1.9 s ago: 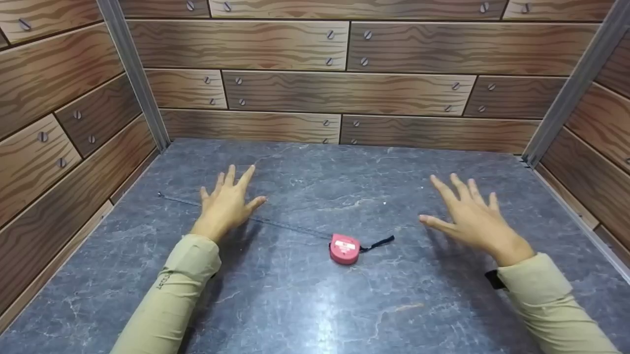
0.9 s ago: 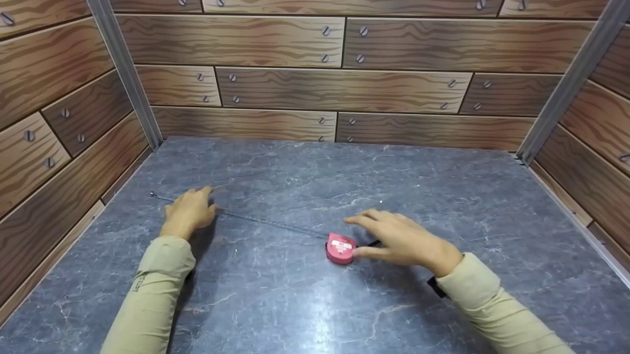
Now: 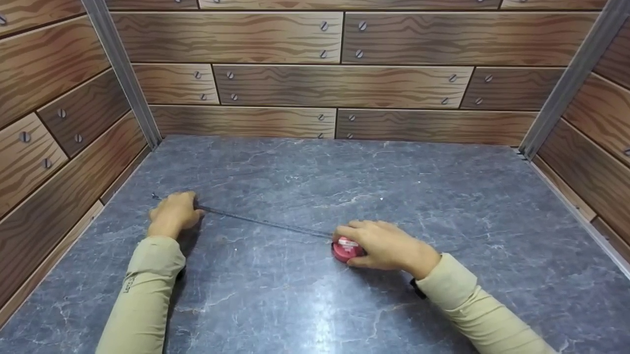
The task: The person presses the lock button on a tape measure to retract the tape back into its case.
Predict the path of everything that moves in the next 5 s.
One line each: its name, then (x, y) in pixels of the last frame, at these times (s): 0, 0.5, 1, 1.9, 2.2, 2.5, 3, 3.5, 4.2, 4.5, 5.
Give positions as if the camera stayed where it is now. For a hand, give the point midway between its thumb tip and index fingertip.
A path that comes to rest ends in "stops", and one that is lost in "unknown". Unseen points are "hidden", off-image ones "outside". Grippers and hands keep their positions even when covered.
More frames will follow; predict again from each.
red tape measure: (346, 248) (383, 239) (393, 237) (450, 214) (468, 203) (479, 200) (482, 203) (485, 204) (473, 204) (471, 204) (466, 204)
left hand: (213, 212) (204, 216) (202, 220) (222, 204) (223, 193) (222, 187) (221, 183) (223, 185) (224, 185) (226, 185) (231, 186)
right hand: (351, 256) (387, 249) (393, 250) (445, 229) (458, 215) (467, 213) (470, 217) (473, 219) (466, 210) (464, 211) (460, 210)

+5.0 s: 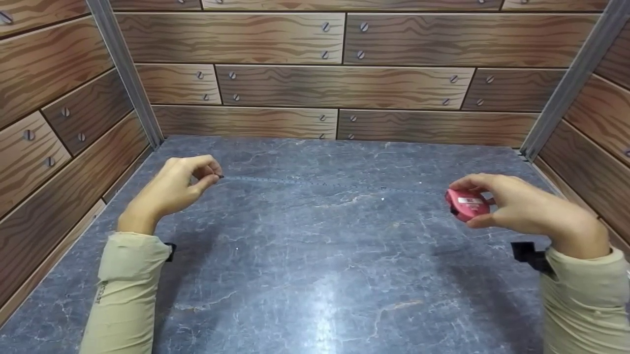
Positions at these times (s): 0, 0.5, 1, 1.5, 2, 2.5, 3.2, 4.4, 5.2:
red tape measure: (468, 204) (467, 202) (465, 202) (462, 202) (459, 204) (455, 206) (452, 207) (448, 210) (445, 211)
left hand: (232, 185) (238, 187) (243, 190) (247, 192) (247, 192) (248, 192) (251, 194) (254, 196) (259, 199)
right hand: (461, 210) (459, 209) (458, 208) (455, 209) (452, 210) (449, 212) (446, 214) (441, 218) (439, 219)

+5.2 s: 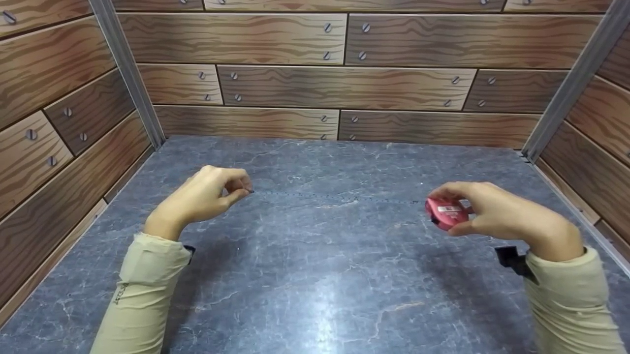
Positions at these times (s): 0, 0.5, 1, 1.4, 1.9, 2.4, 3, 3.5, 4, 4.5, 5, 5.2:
red tape measure: (447, 212) (445, 214) (441, 214) (439, 215) (437, 216) (434, 217) (430, 219) (428, 219) (426, 222) (423, 224) stops
left hand: (260, 199) (262, 201) (264, 202) (265, 202) (268, 204) (270, 207) (271, 208) (274, 210) (276, 211) (279, 213) stops
right hand: (440, 221) (438, 222) (435, 223) (434, 223) (431, 224) (429, 225) (426, 227) (423, 228) (419, 231) stops

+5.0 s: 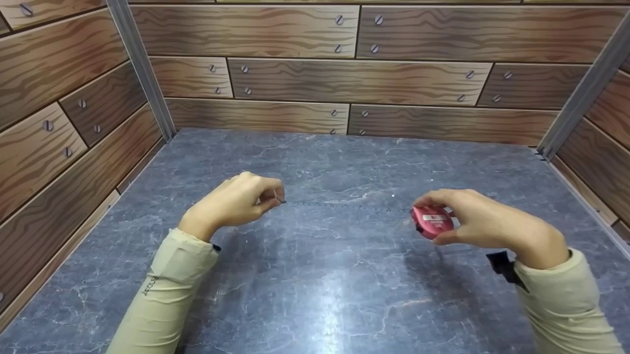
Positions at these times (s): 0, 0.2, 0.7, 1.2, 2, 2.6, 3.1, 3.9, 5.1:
red tape measure: (432, 221) (431, 221) (430, 223) (429, 222) (425, 224) (424, 225) (420, 227) (415, 229) (405, 234)
left hand: (290, 208) (291, 209) (294, 212) (298, 214) (302, 216) (305, 217) (306, 218) (309, 222) (311, 225)
right hand: (427, 230) (427, 231) (425, 232) (424, 232) (421, 233) (420, 234) (416, 236) (412, 237) (401, 241)

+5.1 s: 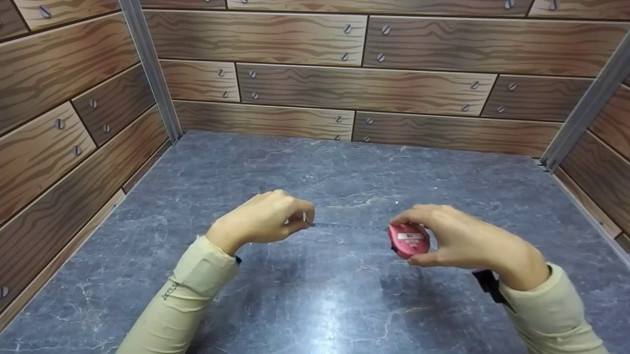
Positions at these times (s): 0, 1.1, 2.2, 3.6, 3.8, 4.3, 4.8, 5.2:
red tape measure: (409, 240) (403, 243) (396, 234) (389, 235) (387, 237) (383, 237) stops
left hand: (316, 229) (324, 236) (344, 226) (357, 226) (358, 228) (359, 228) (360, 224) (358, 221)
right hand: (405, 248) (399, 251) (394, 242) (386, 243) stops

